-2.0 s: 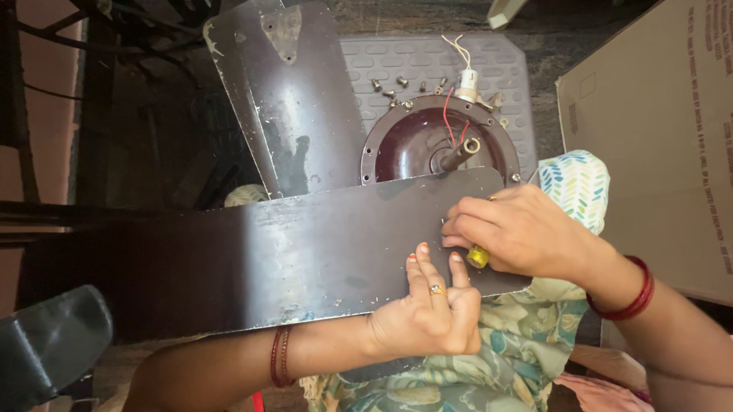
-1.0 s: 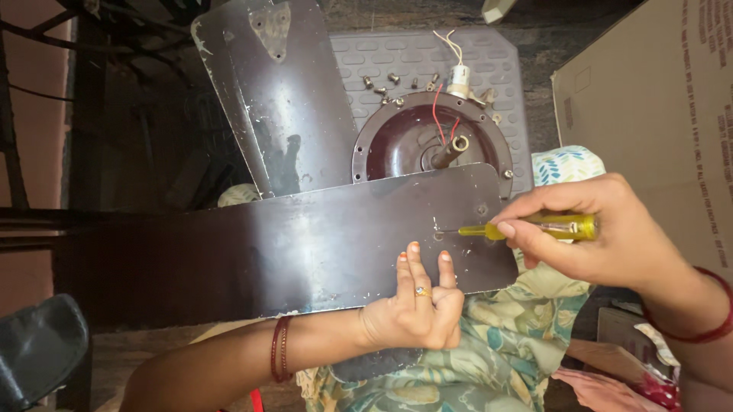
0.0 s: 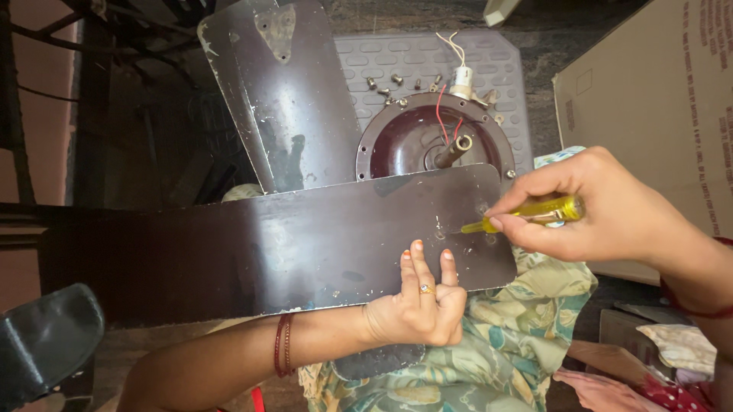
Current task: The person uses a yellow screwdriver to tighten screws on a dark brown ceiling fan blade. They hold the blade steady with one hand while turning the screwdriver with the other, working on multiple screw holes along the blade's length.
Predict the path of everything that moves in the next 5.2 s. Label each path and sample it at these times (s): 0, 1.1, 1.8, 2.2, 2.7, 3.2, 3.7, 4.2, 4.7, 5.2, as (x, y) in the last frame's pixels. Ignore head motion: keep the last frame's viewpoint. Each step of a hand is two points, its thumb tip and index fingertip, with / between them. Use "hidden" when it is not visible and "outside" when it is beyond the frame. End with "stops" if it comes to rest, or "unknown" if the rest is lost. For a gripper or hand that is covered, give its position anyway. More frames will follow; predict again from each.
yellow screwdriver: (521, 217) (502, 242) (508, 250) (504, 251) (516, 244) (512, 256) (527, 236) (526, 240) (500, 240) (512, 247)
left hand: (443, 275)/(442, 251) (437, 292)/(448, 254) (437, 292)/(452, 259) stops
right hand: (506, 231)/(499, 221) (500, 263)/(486, 238) (483, 245)/(528, 221) (484, 256)/(561, 231) (497, 254)/(560, 222) (491, 259)/(564, 253) (508, 239)/(583, 225) (506, 242)/(582, 231) (497, 261)/(544, 229) (493, 244)/(564, 244)

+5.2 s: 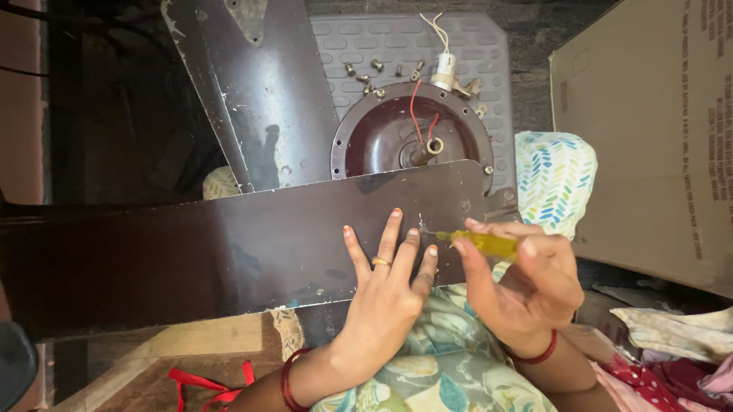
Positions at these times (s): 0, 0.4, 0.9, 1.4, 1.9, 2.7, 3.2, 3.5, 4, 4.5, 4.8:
yellow screwdriver: (481, 243) (466, 247) (486, 234) (484, 235) (481, 240) (490, 234) (475, 233) (568, 222) (566, 222) (558, 233) (551, 229)
right hand: (464, 238)/(529, 242) (470, 259)/(500, 241) (472, 225)/(536, 222) (469, 241)/(525, 221) (467, 244)/(523, 223) (478, 242)/(526, 220) (474, 238)/(462, 220) (586, 198)/(553, 202) (546, 206)/(548, 209) (535, 224)/(538, 216) (525, 224)/(530, 212)

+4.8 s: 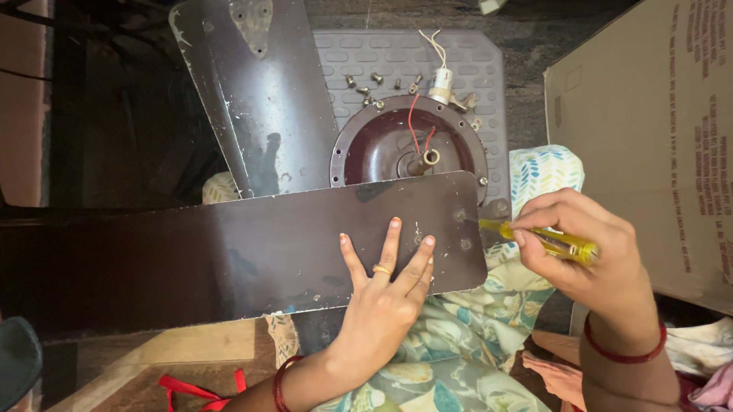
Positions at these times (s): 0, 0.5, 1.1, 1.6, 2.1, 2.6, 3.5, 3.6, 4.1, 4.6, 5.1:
yellow screwdriver: (543, 239) (535, 221) (529, 226) (530, 232) (532, 221) (533, 248) (526, 235) (528, 229) (530, 220) (528, 227) (532, 227)
right hand: (518, 235)/(523, 223) (515, 221)/(560, 205) (516, 223)/(557, 214) (503, 225)/(556, 219) (509, 220)/(560, 207) (512, 251)/(513, 242) (499, 237)/(578, 227) (505, 233)/(586, 227) (500, 227)/(581, 224) (526, 231)/(584, 230) (510, 218)/(591, 237)

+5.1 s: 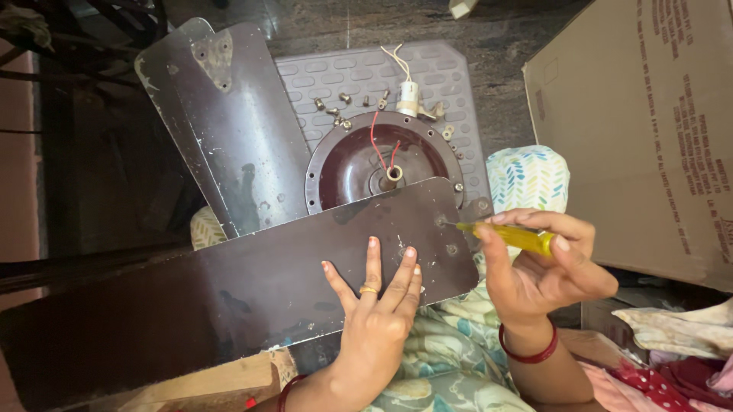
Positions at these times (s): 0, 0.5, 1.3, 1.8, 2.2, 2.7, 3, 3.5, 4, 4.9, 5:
right hand: (487, 228)/(563, 242) (501, 239)/(556, 230) (500, 233)/(559, 215) (498, 238)/(554, 234) (507, 230)/(565, 222) (498, 229)/(571, 240) (495, 229)/(562, 228) (481, 227)/(560, 223) (498, 232)/(549, 222) (504, 228)/(552, 214) (501, 227)/(551, 215)

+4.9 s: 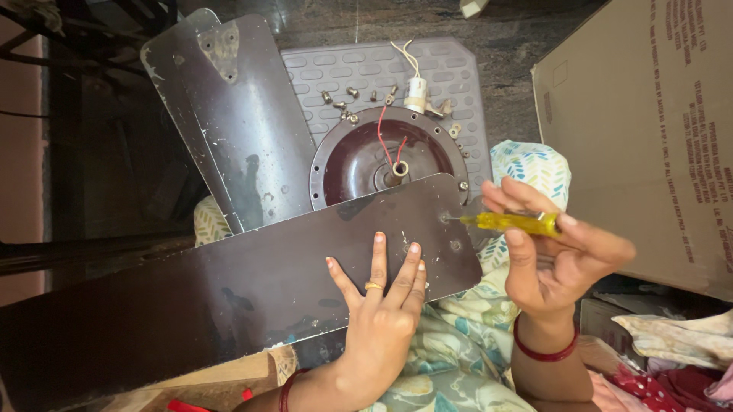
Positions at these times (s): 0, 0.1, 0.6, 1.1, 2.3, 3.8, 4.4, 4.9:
right hand: (510, 227)/(560, 215) (508, 226)/(560, 215) (499, 224)/(558, 213) (482, 211)/(562, 209) (501, 224)/(560, 205) (506, 216)/(560, 201) (506, 225)/(559, 215) (489, 214)/(544, 196)

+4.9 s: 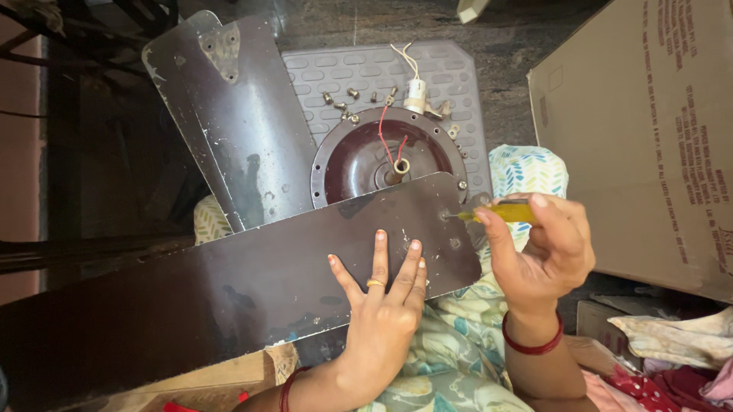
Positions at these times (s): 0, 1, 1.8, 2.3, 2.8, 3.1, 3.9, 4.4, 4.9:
yellow screwdriver: (504, 213) (508, 212) (510, 209) (565, 227) (470, 227) (459, 223) (470, 217) (469, 218) (476, 210)
right hand: (487, 213)/(540, 195) (496, 212)/(547, 198) (496, 211)/(556, 197) (521, 218)/(528, 214) (453, 226)/(449, 211) (460, 231)/(449, 212) (458, 227)/(450, 202) (467, 228)/(456, 203) (448, 222)/(458, 206)

